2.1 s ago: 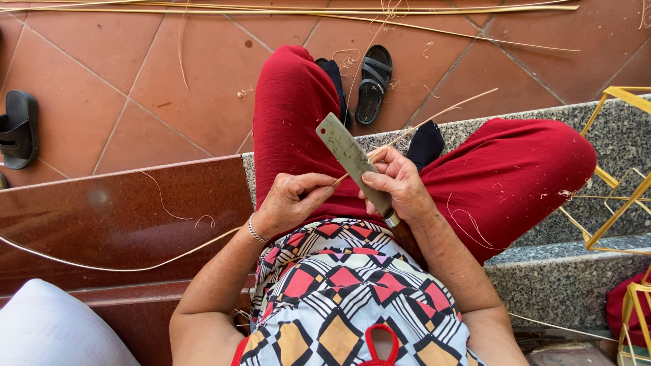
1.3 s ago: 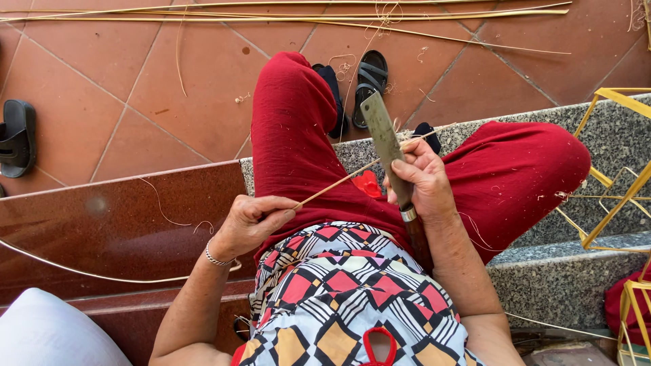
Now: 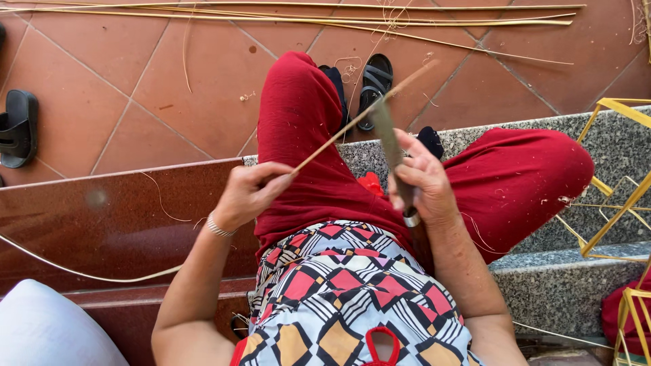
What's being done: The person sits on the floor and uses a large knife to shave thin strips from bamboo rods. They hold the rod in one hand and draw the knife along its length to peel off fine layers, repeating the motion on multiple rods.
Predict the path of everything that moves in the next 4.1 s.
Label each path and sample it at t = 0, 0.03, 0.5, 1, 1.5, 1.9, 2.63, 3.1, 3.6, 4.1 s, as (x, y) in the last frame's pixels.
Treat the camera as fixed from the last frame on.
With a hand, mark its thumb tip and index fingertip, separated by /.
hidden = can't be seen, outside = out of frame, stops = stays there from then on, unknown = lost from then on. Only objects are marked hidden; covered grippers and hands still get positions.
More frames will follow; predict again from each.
cleaver knife with wooden handle: (399, 178) (391, 178) (491, 155) (378, 178) (386, 170) (372, 176) (407, 163) (382, 172) (387, 170) (404, 165)
long thin bamboo strip: (219, 239) (228, 226) (299, 177) (313, 177) (320, 173) (308, 182) (298, 190) (320, 180) (312, 187) (296, 193)
left hand: (290, 179)/(294, 172) (299, 177)/(302, 170) (289, 181)/(300, 183) (333, 166)/(342, 165) (325, 174)/(333, 173) (330, 176)/(337, 172) (271, 203)/(280, 201) (325, 189)/(331, 176) (329, 183)/(338, 181) (294, 199)/(303, 194)
right hand: (401, 170)/(392, 134) (395, 170)/(385, 135) (517, 110)/(511, 91) (375, 163)/(367, 141) (383, 157)/(376, 134) (368, 165)/(364, 152) (409, 146)/(410, 134) (381, 158)/(381, 146) (385, 157)/(386, 146) (403, 152)/(404, 139)

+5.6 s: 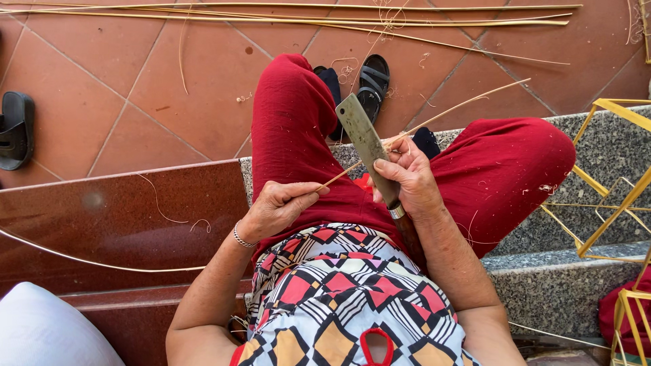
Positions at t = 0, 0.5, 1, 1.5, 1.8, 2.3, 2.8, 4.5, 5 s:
cleaver knife with wooden handle: (379, 173) (366, 180) (372, 176) (361, 183) (363, 185) (389, 170) (412, 167) (531, 150) (476, 138)
long thin bamboo strip: (264, 222) (264, 218) (263, 219) (248, 237) (249, 240) (239, 249) (224, 260) (236, 152) hidden
left hand: (315, 196)/(324, 187) (323, 188)/(331, 176) (315, 193)/(323, 183) (330, 185)/(338, 174) (325, 193)/(333, 181) (301, 205)/(310, 194) (286, 211)/(296, 201) (154, 148)/(151, 147) outside
right hand: (380, 161)/(384, 149) (363, 168)/(364, 155) (369, 164)/(370, 152) (357, 173)/(358, 162) (362, 172)/(364, 159) (390, 155)/(391, 145) (415, 149)/(420, 140) (564, 107)/(545, 89) (500, 103)/(484, 89)

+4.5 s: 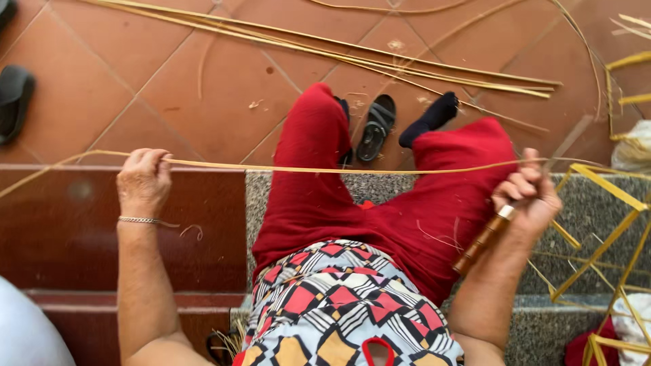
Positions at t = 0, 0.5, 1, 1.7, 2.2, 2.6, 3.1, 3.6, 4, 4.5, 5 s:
cleaver knife with wooden handle: (521, 198) (474, 181) (499, 147) (493, 133) (485, 131) (468, 140) (431, 167) (387, 190) (398, 188) (423, 191) (440, 180)
long thin bamboo strip: (254, 168) hidden hidden (333, 18) stops
long thin bamboo strip: (432, 46) (432, 46) (432, 46) (435, 42) (439, 28) (533, 46) (505, 88) (488, 119) (498, 110) (517, 99) (485, 113)
left hand: (168, 153)/(166, 153) outside unknown
right hand: (550, 164)/(535, 148) (496, 154)/(483, 140) (510, 129)/(494, 113) (504, 123)/(487, 108) (494, 116)/(479, 104) (482, 114)/(471, 98) (441, 139)/(425, 119) (385, 174)/(382, 157) (399, 173)/(399, 157) (426, 171)/(427, 156) (445, 156)/(449, 144)

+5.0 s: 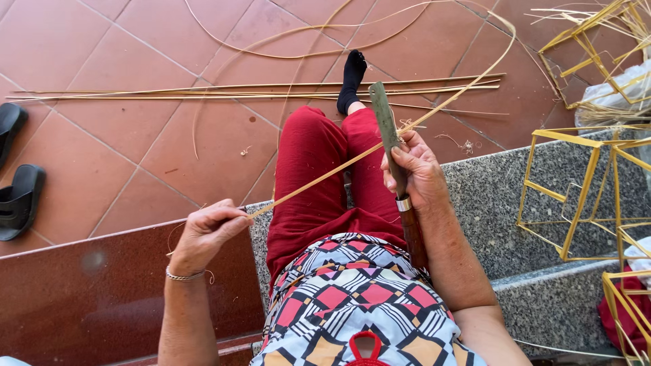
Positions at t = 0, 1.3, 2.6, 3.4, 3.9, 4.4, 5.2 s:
cleaver knife with wooden handle: (398, 173) (367, 189) (357, 191) (372, 188) (384, 182) (399, 178) (380, 183)
long thin bamboo strip: (432, 112) (428, 107) (411, 117) (417, 125) (411, 130) (403, 138) (382, 146)
left hand: (247, 221)/(251, 220) (285, 212)/(289, 211) (326, 180)/(325, 174) (298, 203)/(302, 203) (253, 220)/(258, 219) (203, 230)/(208, 229) (306, 189)/(309, 182)
right hand: (395, 150)/(397, 139) (364, 173)/(362, 160) (352, 174)/(354, 161) (372, 173)/(371, 161) (386, 166)/(385, 152) (398, 160)/(398, 148) (378, 165)/(382, 152)

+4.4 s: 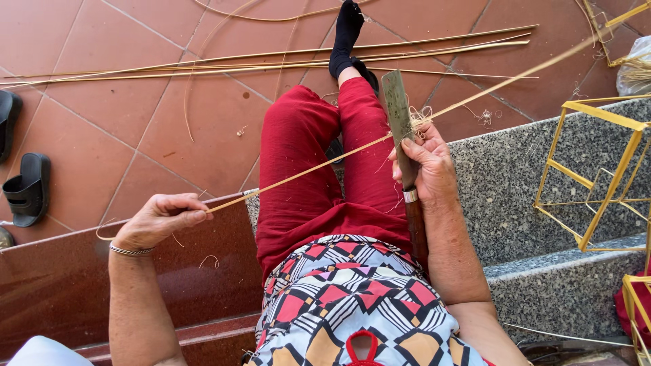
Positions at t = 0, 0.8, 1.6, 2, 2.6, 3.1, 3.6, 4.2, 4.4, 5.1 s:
cleaver knife with wooden handle: (406, 161) (384, 166) (362, 180) (373, 177) (404, 167) (408, 163) (372, 182) (363, 178) (365, 177) (396, 167)
long thin bamboo strip: (392, 135) (380, 138) (367, 151) (347, 164) (308, 178) (287, 181) (346, 149) (340, 163) (334, 167) (307, 179)
left hand: (201, 218)/(207, 216) (305, 174)/(309, 165) (329, 169)/(333, 169) (311, 180)/(314, 180) (271, 192)/(275, 192) (254, 194)/(257, 194) (314, 162)/(314, 160) (321, 171)/(323, 173) (317, 175)/(320, 175) (275, 191)/(279, 192)
right hand: (406, 140)/(406, 126) (383, 147)/(388, 131) (357, 167)/(355, 156) (373, 159)/(372, 149) (404, 147)/(404, 138) (410, 144)/(411, 134) (371, 166)/(364, 141) (363, 163)/(363, 152) (364, 162)/(365, 151) (396, 147)/(398, 139)

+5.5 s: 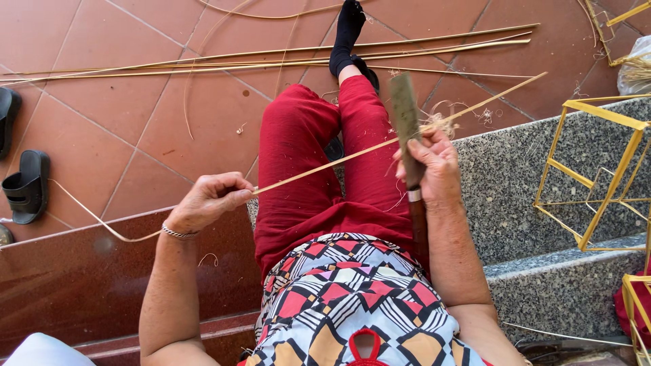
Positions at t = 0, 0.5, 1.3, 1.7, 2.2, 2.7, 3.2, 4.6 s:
cleaver knife with wooden handle: (410, 161) (408, 162) (386, 175) (399, 169) (423, 165) (503, 158) (379, 180) (391, 175)
long thin bamboo strip: (285, 182) (283, 192) (281, 191) (255, 211) (230, 213) (208, 206) (287, 195) (317, 185)
left hand: (249, 197)/(252, 198) (288, 180)/(292, 177) (340, 169)/(340, 168) (316, 180)/(319, 182) (278, 192)/(282, 193) (255, 181)/(258, 180) (325, 174)/(331, 160) (311, 190)/(314, 184)
right hand: (413, 142)/(418, 136) (413, 139)/(419, 133) (384, 161)/(387, 148) (397, 154)/(398, 141) (419, 147)/(424, 136) (521, 128)/(512, 116) (378, 161)/(372, 149) (390, 160)/(389, 150)

